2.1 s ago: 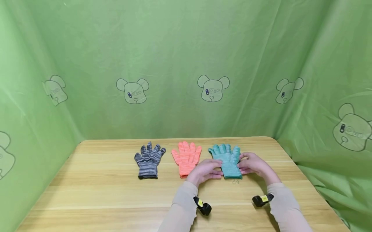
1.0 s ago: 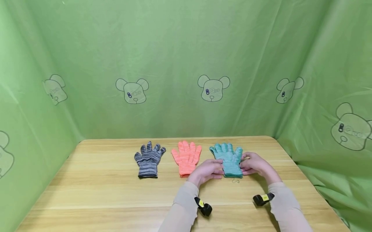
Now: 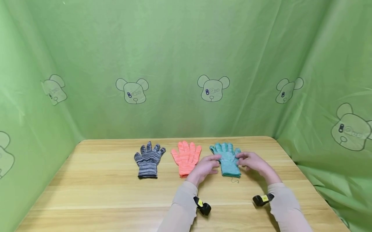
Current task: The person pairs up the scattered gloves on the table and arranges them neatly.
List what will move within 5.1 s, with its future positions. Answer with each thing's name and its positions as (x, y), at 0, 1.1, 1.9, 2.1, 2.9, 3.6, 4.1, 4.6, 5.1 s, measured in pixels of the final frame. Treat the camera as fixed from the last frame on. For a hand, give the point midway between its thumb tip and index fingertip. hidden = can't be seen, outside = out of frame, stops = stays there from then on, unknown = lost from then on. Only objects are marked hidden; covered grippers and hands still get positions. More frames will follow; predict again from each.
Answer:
left hand: (229, 159) (223, 157) (222, 157) (222, 157) (220, 154) (226, 164) (226, 165) (226, 165) (223, 160)
right hand: (244, 159) (241, 166) (241, 169) (241, 168) (243, 157) (235, 147) (231, 148) (231, 149) (236, 148)

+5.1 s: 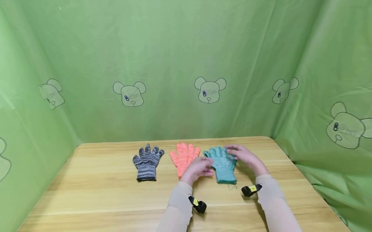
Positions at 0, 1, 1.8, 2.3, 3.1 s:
left hand: (221, 161) (218, 157) (220, 156) (217, 153) unknown
right hand: (235, 148) (238, 151) (236, 162) (235, 162) unknown

